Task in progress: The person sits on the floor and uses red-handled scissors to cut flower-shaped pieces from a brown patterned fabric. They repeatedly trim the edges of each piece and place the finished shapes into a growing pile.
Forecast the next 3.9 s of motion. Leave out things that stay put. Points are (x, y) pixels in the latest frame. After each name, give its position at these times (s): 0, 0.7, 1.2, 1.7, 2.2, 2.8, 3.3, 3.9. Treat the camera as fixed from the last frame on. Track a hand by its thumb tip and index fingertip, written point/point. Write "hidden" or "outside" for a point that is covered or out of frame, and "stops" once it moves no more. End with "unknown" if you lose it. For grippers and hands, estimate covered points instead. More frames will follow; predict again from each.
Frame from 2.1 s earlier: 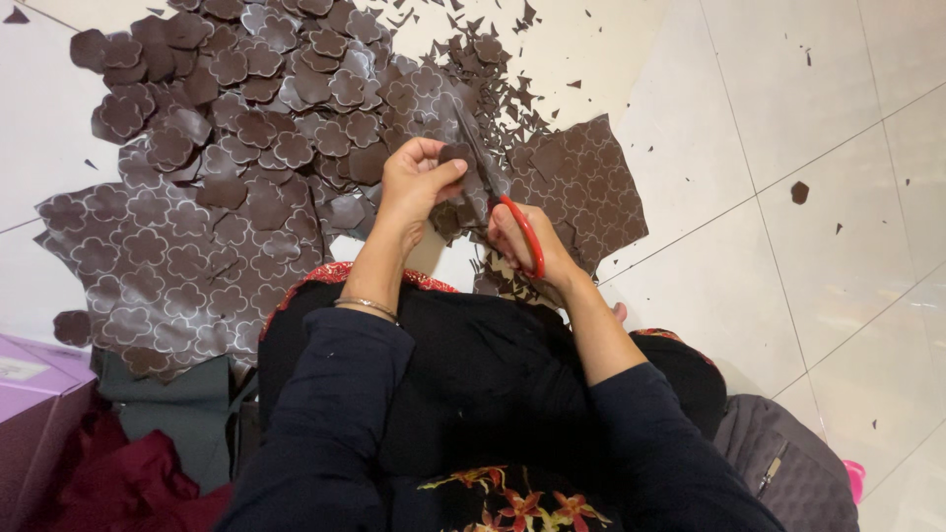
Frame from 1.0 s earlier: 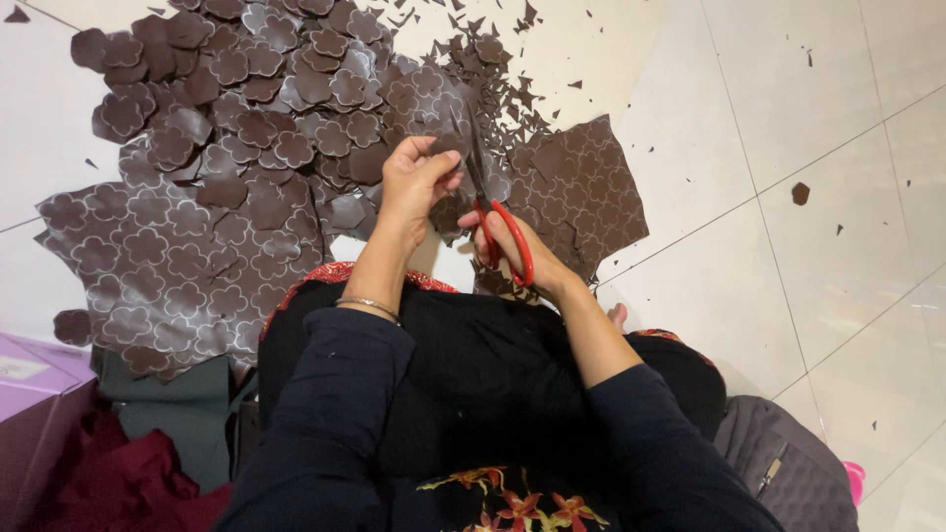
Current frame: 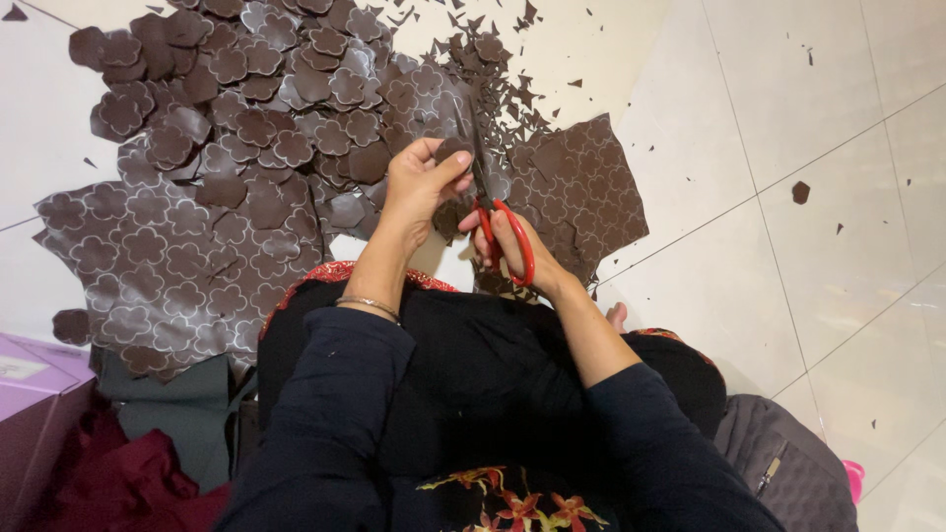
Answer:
left hand: (464, 155)/(459, 150) (459, 152)/(455, 148) (458, 154)/(452, 151) (455, 154)/(451, 149) (451, 152)/(446, 148) (427, 144)/(441, 145) (436, 152)/(444, 133) (442, 158)/(444, 129)
right hand: (496, 209)/(466, 229) (507, 207)/(482, 236) (512, 207)/(498, 241) (510, 204)/(502, 241) (514, 202)/(508, 242) (499, 206)/(485, 223) (493, 210)/(483, 230) (498, 206)/(486, 222)

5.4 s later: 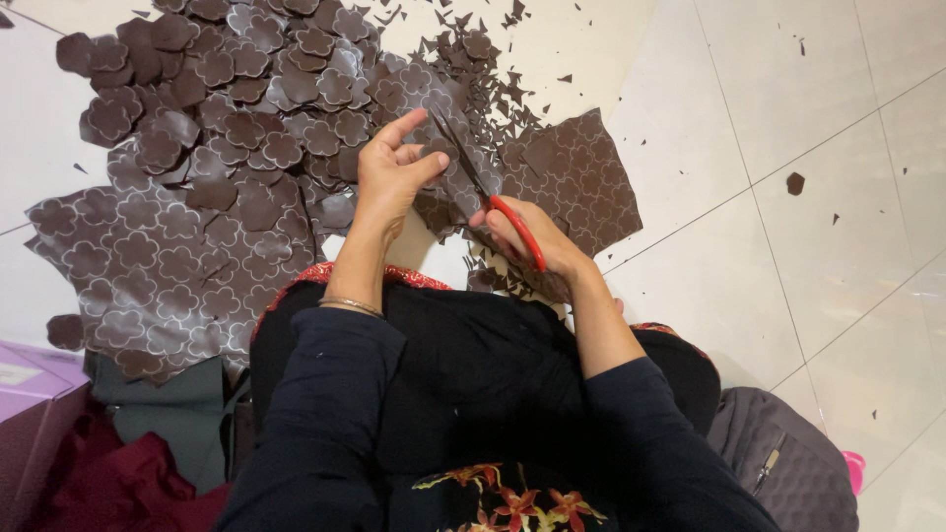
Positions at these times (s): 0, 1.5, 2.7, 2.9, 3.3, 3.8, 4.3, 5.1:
red-handled scissors: (488, 199) (494, 197) (525, 163) (552, 152) (585, 147) (618, 164) (594, 148) (548, 156)
brown patterned fabric piece: hidden hidden hidden hidden hidden (450, 186) (457, 175) (485, 166)
left hand: (444, 158)/(424, 112) (443, 155)/(431, 135) (336, 120)/(247, 108) (432, 179)/(388, 113) (395, 153)/(365, 99) (369, 151)/(347, 91) (456, 201)/(448, 180) (463, 164)/(464, 137)
right hand: (488, 215)/(479, 225) (500, 206)/(489, 234) (524, 166)/(501, 197) (572, 148)/(517, 176) (612, 141)/(548, 162) (654, 144)/(610, 160) (587, 129)/(561, 149) (517, 169)/(514, 174)

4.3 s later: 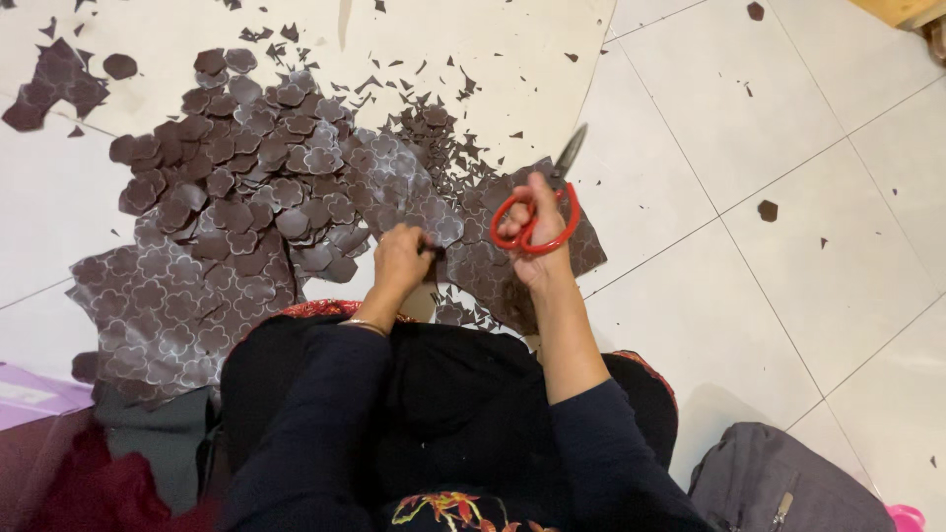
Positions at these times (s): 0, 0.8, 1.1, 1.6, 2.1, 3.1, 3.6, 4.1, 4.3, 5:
red-handled scissors: (548, 191) (509, 201) (463, 228) (451, 246) (450, 242) (454, 240) (459, 237) stops
brown patterned fabric piece: (436, 226) (452, 213) (417, 184) (419, 194) (416, 194) (415, 192) (411, 191) (400, 188) stops
left hand: (438, 250)/(430, 231) (434, 214)/(434, 191) (400, 189)/(391, 170) (414, 196)/(404, 178) (419, 197)/(408, 175) (419, 198)/(409, 172) (417, 198)/(409, 171) (408, 195)/(402, 175) (404, 195)/(400, 179) (400, 195)/(400, 183)
right hand: (538, 174)/(520, 194) (480, 214)/(483, 220) (459, 243)/(449, 248) (445, 266)/(433, 259) (453, 261)/(434, 260) (459, 257)/(444, 266) (463, 257)/(455, 265) (469, 258)/(469, 271) (470, 258)/(470, 273) (472, 253)/(474, 279)

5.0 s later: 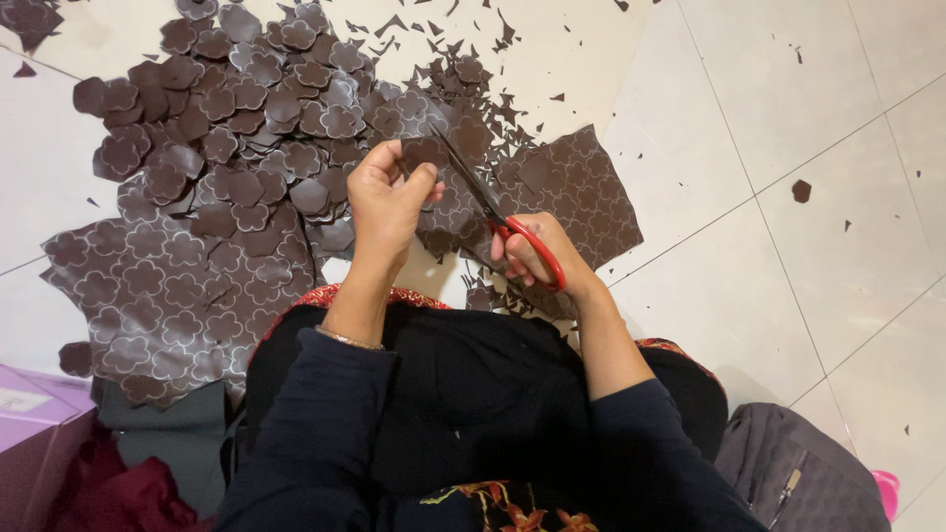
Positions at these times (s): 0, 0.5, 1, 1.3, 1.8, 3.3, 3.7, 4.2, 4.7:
brown patterned fabric piece: (424, 155) (440, 160) (450, 166) (449, 167) (450, 166) (457, 176) (455, 175) (452, 176) (436, 167)
left hand: (430, 164)/(429, 150) (444, 170)/(438, 147) (455, 177)/(449, 152) (454, 177)/(449, 154) (453, 177)/(449, 152) (462, 186)/(459, 160) (456, 182)/(457, 161) (454, 184)/(455, 165) (444, 175)/(444, 164)
right hand: (512, 236)/(503, 258) (502, 242)/(471, 228) (495, 228)/(467, 234) (511, 235)/(480, 250) (513, 231)/(493, 254) (528, 226)/(484, 257) (515, 223)/(465, 247) (519, 217)/(483, 259) (508, 223)/(463, 237)

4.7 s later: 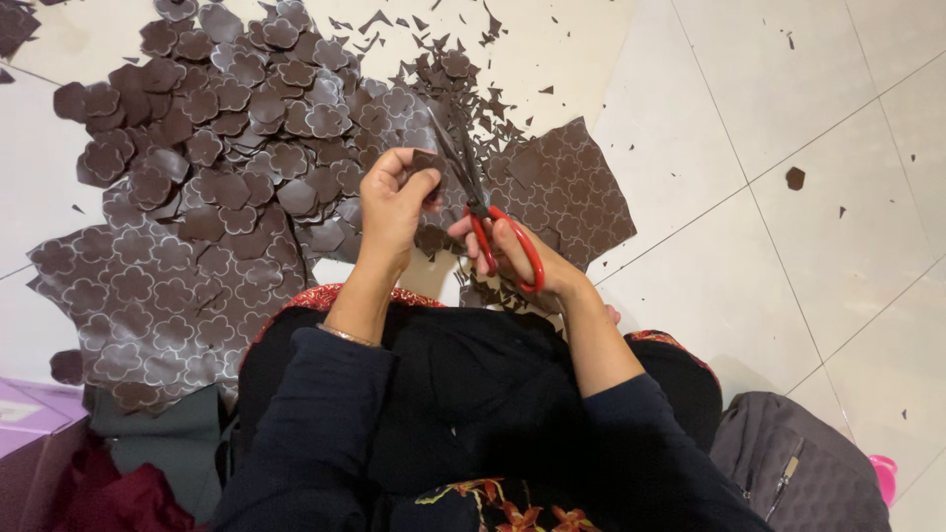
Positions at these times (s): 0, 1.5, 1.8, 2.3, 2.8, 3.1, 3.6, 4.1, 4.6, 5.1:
red-handled scissors: (480, 208) (490, 207) (484, 223) (485, 220) (487, 221) (503, 199) (525, 183) (484, 208) stops
brown patterned fabric piece: (426, 164) (409, 159) (390, 147) (406, 154) (407, 156) (422, 162) (469, 196) (429, 161) (439, 168) (438, 166)
left hand: (434, 171)/(433, 160) (416, 160)/(405, 148) (399, 150)/(384, 135) (419, 159)/(407, 143) (421, 160)/(409, 143) (425, 161)/(420, 151) (470, 207)/(467, 177) (440, 166)/(429, 158) (451, 174)/(443, 162) (451, 174)/(445, 159)
right hand: (498, 218)/(455, 234) (494, 215)/(475, 238) (484, 242)/(485, 262) (491, 233)/(484, 260) (503, 229)/(496, 265) (487, 216)/(476, 221) (498, 209)/(501, 215) (479, 227)/(460, 228) (481, 228)/(461, 231) (504, 232)/(466, 240)

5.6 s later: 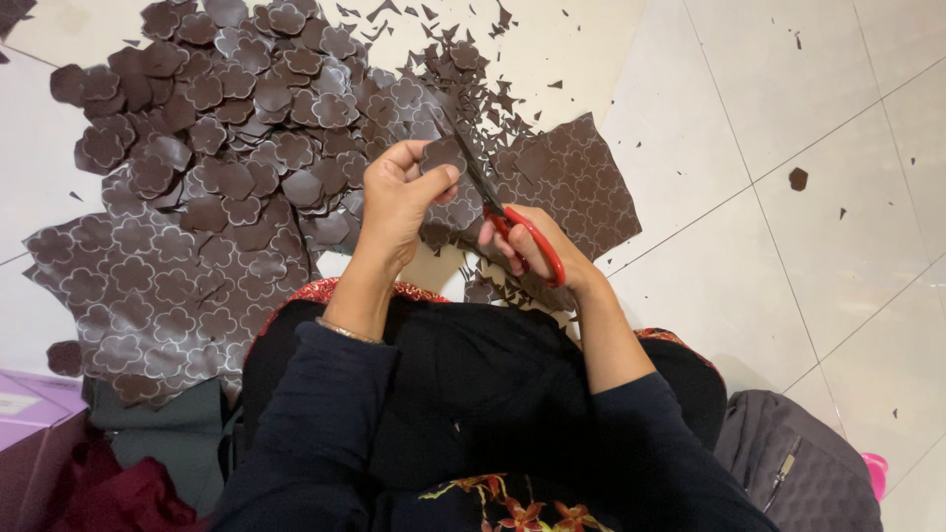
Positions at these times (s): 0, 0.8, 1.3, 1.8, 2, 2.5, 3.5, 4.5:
right hand: (515, 226)/(488, 242) (519, 238)/(497, 251) (498, 235)/(475, 245) (518, 229)/(501, 250) (522, 212)/(493, 226) (509, 236)/(477, 231) (518, 237)/(474, 240) (509, 222)/(481, 223)

